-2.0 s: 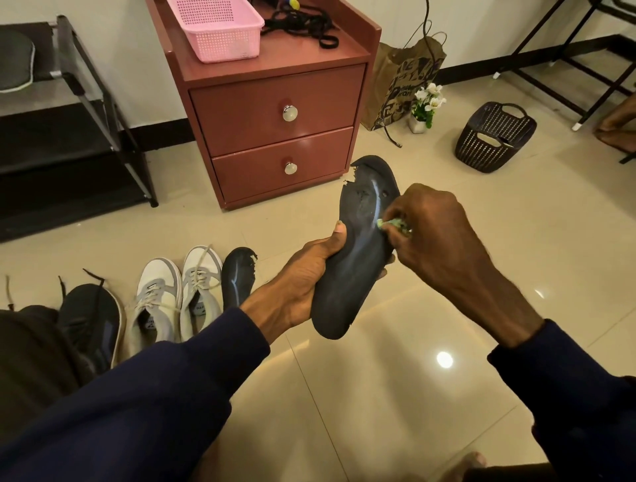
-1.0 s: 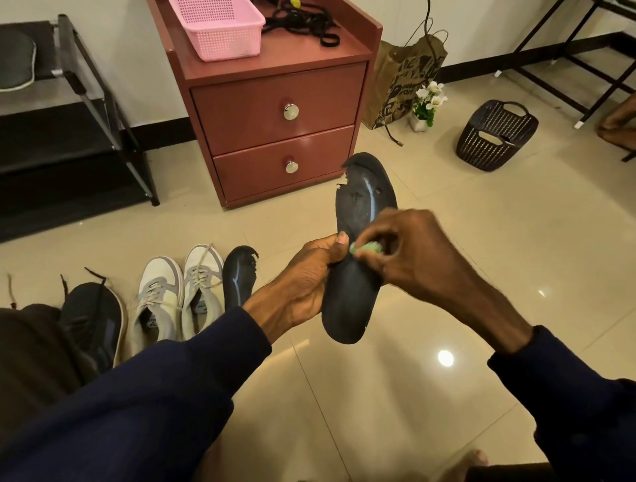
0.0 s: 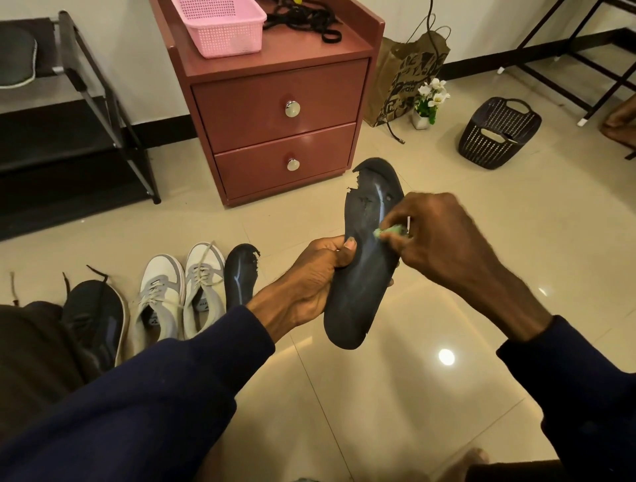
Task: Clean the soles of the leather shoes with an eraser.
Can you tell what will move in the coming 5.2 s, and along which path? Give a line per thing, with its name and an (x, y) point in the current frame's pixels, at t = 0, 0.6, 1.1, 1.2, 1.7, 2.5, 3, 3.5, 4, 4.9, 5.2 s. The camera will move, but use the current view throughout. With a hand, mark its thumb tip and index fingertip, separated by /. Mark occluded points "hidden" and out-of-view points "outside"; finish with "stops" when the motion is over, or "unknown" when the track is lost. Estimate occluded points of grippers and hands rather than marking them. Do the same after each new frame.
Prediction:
black insole with a torn toe: (366, 254) (368, 264) (364, 296) (364, 294) (364, 293) (363, 289) (362, 287) (363, 294) stops
small green eraser: (392, 232) (379, 245) (384, 253) (393, 237) (403, 225) (407, 228) (385, 245) (379, 264) (388, 270) (385, 276) (392, 252)
left hand: (358, 242)/(377, 255) (367, 279)/(375, 236) (376, 283)/(379, 240) (376, 286)/(380, 243) (373, 286)/(380, 243) (368, 282)/(374, 240) (363, 280)/(372, 239) (364, 284)/(373, 246) (363, 292)/(379, 259) (359, 288)/(375, 256) (361, 287)/(376, 255)
right hand: (382, 235)/(387, 227) (370, 254)/(371, 246) (375, 261)/(375, 256) (388, 237)/(391, 228) (396, 232)/(399, 217) (394, 234)/(399, 226) (368, 258)/(376, 251) (369, 277)/(373, 270) (380, 275)/(384, 268) (375, 286)/(379, 280) (378, 268)/(381, 264)

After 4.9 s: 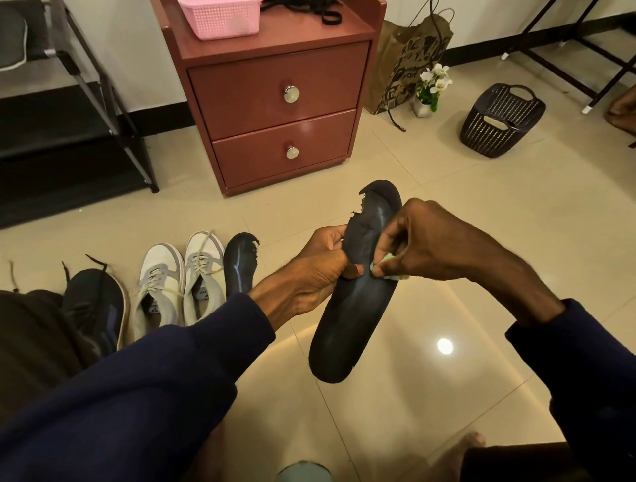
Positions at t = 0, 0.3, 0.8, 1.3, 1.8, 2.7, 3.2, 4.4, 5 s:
small green eraser: (385, 261) (392, 237) (384, 254) (388, 239) (395, 228) (398, 225) (385, 242) (394, 207) (398, 212)
right hand: (374, 272)/(379, 266) (378, 253)/(381, 250) (372, 263)/(376, 255) (377, 241)/(382, 234) (383, 233)/(389, 226) (381, 232)/(384, 230) (377, 251)/(374, 247) (384, 209)/(386, 204) (392, 215)/(389, 211)

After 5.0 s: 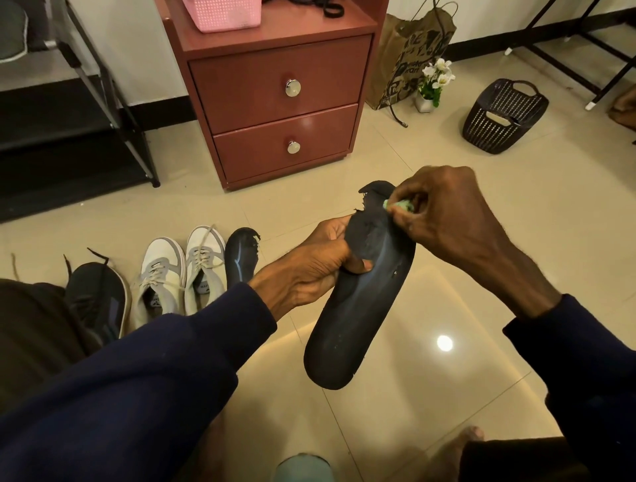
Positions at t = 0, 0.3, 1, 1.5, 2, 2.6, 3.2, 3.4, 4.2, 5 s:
black insole with a torn toe: (369, 284) (368, 283) (362, 299) (362, 298) (363, 300) (363, 300) (358, 298) (360, 295) (361, 297) (354, 302)
small green eraser: (399, 206) (405, 208) (393, 231) (395, 207) (385, 221) (399, 210) (382, 237) (398, 213) (394, 214) (377, 227)
left hand: (367, 274)/(382, 237) (367, 275)/(381, 239) (374, 256)/(381, 234) (371, 252)/(377, 233) (370, 254)/(375, 235) (370, 254)/(376, 235) (366, 255)/(372, 233) (369, 250)/(371, 233) (369, 253)/(377, 235) (368, 264)/(381, 240)
right hand: (393, 208)/(391, 205) (394, 208)/(394, 205) (383, 238)/(383, 235) (387, 212)/(388, 204) (377, 228)/(375, 223) (387, 216)/(387, 211) (375, 244)/(373, 241) (390, 215)/(392, 210) (384, 220)/(384, 216) (369, 232)/(368, 226)

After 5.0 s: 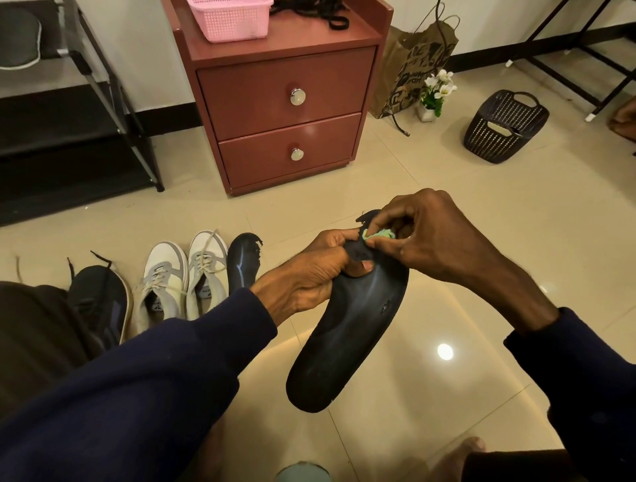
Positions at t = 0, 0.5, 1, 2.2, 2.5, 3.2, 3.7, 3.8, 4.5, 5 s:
black insole with a torn toe: (357, 309) (359, 303) (366, 289) (372, 276) (369, 274) (366, 273) (375, 280) (372, 283) (374, 296) (361, 286)
small green eraser: (380, 235) (395, 226) (391, 226) (396, 221) (393, 228) (382, 238) (393, 219) (384, 225) (393, 214) (367, 253)
left hand: (371, 271)/(383, 248) (369, 264)/(381, 242) (358, 238)/(372, 226) (349, 227)/(357, 214) (347, 226)/(356, 214) (347, 227)/(355, 213) (353, 234)/(363, 219) (354, 235)/(365, 220) (361, 243)/(376, 231) (350, 235)/(364, 223)
right hand: (372, 240)/(371, 234) (388, 228)/(390, 223) (381, 231)/(380, 225) (384, 227)/(387, 218) (382, 233)/(385, 226) (371, 244)/(372, 238) (382, 224)/(383, 218) (374, 229)/(375, 223) (380, 222)/(378, 217) (359, 258)/(359, 252)

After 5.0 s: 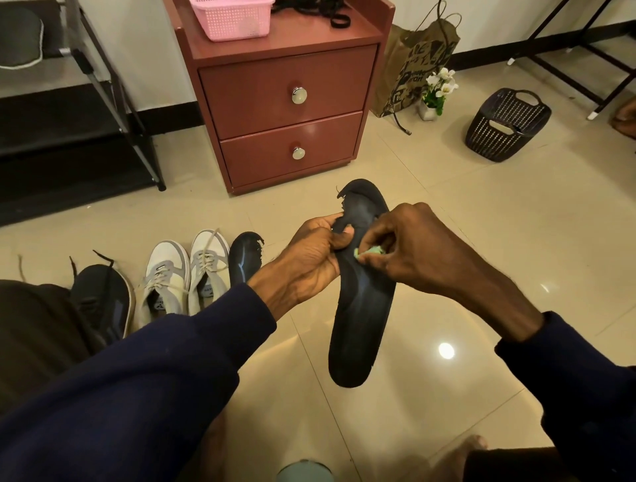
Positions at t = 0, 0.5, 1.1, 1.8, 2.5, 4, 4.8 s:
black insole with a torn toe: (364, 284) (374, 264) (357, 262) (360, 274) (357, 277) (352, 270) (352, 259)
small green eraser: (370, 251) (381, 225) (360, 258) (383, 214) (375, 249) (361, 254) (364, 250)
left hand: (353, 233)/(366, 222) (344, 216)/(384, 231) (341, 213)/(371, 228) (349, 213)/(397, 237) (352, 216)/(400, 241) (343, 206)/(382, 225) (333, 200)/(375, 220)
right hand: (361, 256)/(362, 250) (367, 231)/(370, 227) (355, 264)/(352, 259) (376, 217)/(376, 212) (375, 247)/(372, 244) (355, 264)/(350, 260) (353, 256)/(351, 249)

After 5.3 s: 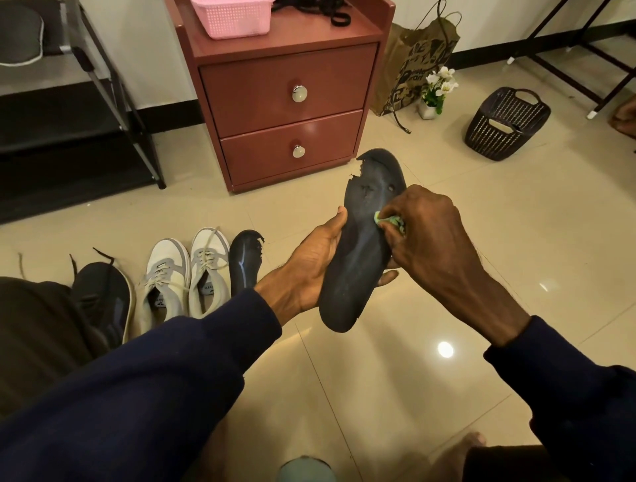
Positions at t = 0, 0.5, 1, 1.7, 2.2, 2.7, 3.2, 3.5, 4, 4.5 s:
black insole with a torn toe: (362, 241) (360, 239) (359, 238) (361, 236) (361, 238) (362, 234) (358, 237) (363, 238) (358, 229) (354, 223)
small green eraser: (391, 221) (384, 221) (377, 227) (376, 232) (388, 224) (390, 224) (382, 230) (393, 214) (375, 226) (352, 246)
left hand: (347, 207)/(383, 225) (347, 207)/(381, 224) (347, 210)/(379, 226) (348, 209)/(379, 227) (348, 208)/(379, 226) (347, 205)/(374, 222) (346, 206)/(376, 222) (349, 206)/(378, 222) (343, 202)/(376, 219) (334, 199)/(372, 218)
right hand: (378, 230)/(382, 215) (374, 231)/(376, 217) (359, 246)/(359, 230) (371, 239)/(370, 229) (384, 231)/(386, 218) (384, 231)/(390, 215) (365, 244)/(365, 234) (383, 222)/(390, 210) (356, 238)/(354, 232) (345, 251)/(341, 243)

